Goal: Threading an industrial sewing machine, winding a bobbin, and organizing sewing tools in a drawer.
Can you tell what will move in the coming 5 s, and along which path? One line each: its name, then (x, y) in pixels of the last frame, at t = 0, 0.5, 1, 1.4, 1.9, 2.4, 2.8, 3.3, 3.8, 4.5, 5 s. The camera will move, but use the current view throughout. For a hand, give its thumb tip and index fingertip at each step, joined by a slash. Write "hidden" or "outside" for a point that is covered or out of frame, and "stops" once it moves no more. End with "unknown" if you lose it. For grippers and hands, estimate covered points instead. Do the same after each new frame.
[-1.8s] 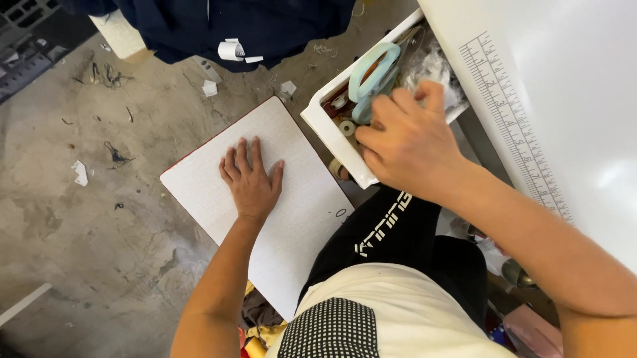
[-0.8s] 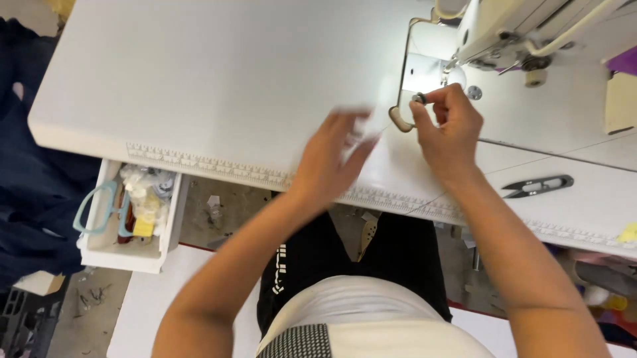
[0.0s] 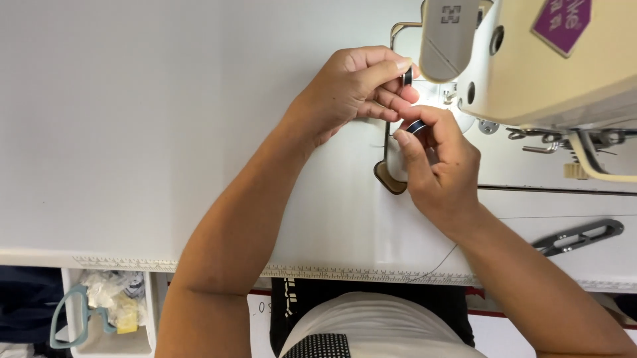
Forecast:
black thread bobbin: (415, 127) (415, 145) (571, 245) outside (392, 285) (315, 286) outside hidden hidden hidden hidden
black thread bobbin: (407, 77) (371, 66) (341, 57) (322, 172) outside hidden hidden hidden hidden hidden hidden
light blue handled scissors: (80, 318) (80, 318) (80, 318) (80, 318) (80, 318) (80, 318) (80, 318) (80, 318) (80, 318) (104, 306) (104, 311)
crumpled clear plastic bag: (108, 289) (108, 289) (108, 289) (108, 289) (108, 289) (108, 289) (108, 289) (86, 300) (83, 301) (61, 315) hidden
small yellow block: (126, 320) (126, 320) (126, 320) (126, 320) (126, 320) (126, 320) (126, 320) (105, 311) (121, 313) (142, 316) (141, 321)
white pen-like stick: (142, 337) (142, 337) (142, 337) (142, 337) (142, 337) (142, 337) (142, 337) (138, 353) (142, 346) (140, 354) outside
crumpled white cloth scrap: hidden hidden hidden hidden hidden hidden hidden (116, 328) (121, 313) (116, 324) (116, 324)
left hand: (410, 62)/(411, 85) (407, 68)/(413, 69) (354, 60)/(352, 47) (319, 181)/(332, 163) outside (131, 350)/(128, 348) outside (190, 338)/(179, 335) stops
right hand: (404, 132)/(404, 114) (397, 148)/(397, 135) (380, 264)/(381, 241) outside (408, 246)/(400, 239) (335, 260)/(322, 235) outside (119, 340)/(128, 325) (126, 317)/(131, 318) (133, 310)/(121, 308) (132, 314)/(128, 310)

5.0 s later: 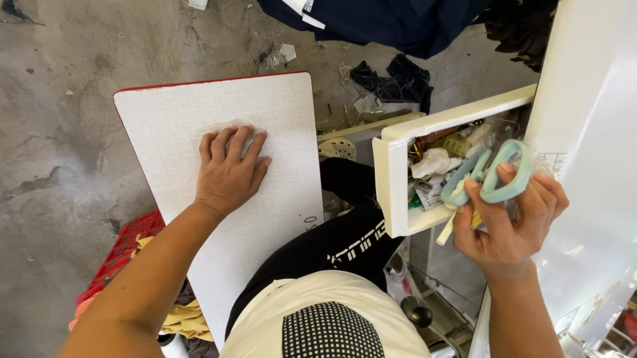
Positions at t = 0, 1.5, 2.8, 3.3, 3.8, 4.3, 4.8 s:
light blue handled scissors: (490, 174) (467, 155) (472, 143) stops
crumpled clear plastic bag: hidden (545, 145) (552, 173) (552, 173) (552, 173) (523, 168) (511, 169)
small yellow block: (477, 218) (455, 199) stops
white pen-like stick: (447, 230) hidden (436, 212) stops
crumpled white cloth scrap: (434, 163) (434, 163) hidden hidden hidden (433, 199) (445, 209)
right hand: (471, 197)/(467, 185) (425, 184)/(447, 173) (466, 194)/(455, 181) (451, 199)/(435, 181) (446, 211)/(421, 196) (441, 208)/(441, 187) (450, 218)/(454, 218)

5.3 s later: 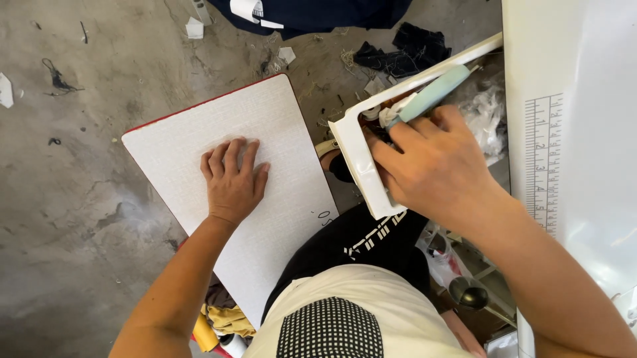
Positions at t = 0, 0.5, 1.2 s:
crumpled white cloth scrap: (421, 160) (414, 141) (414, 141)
right hand: (389, 146)/(388, 155) (418, 176)/(424, 144) (397, 195)/(400, 210)

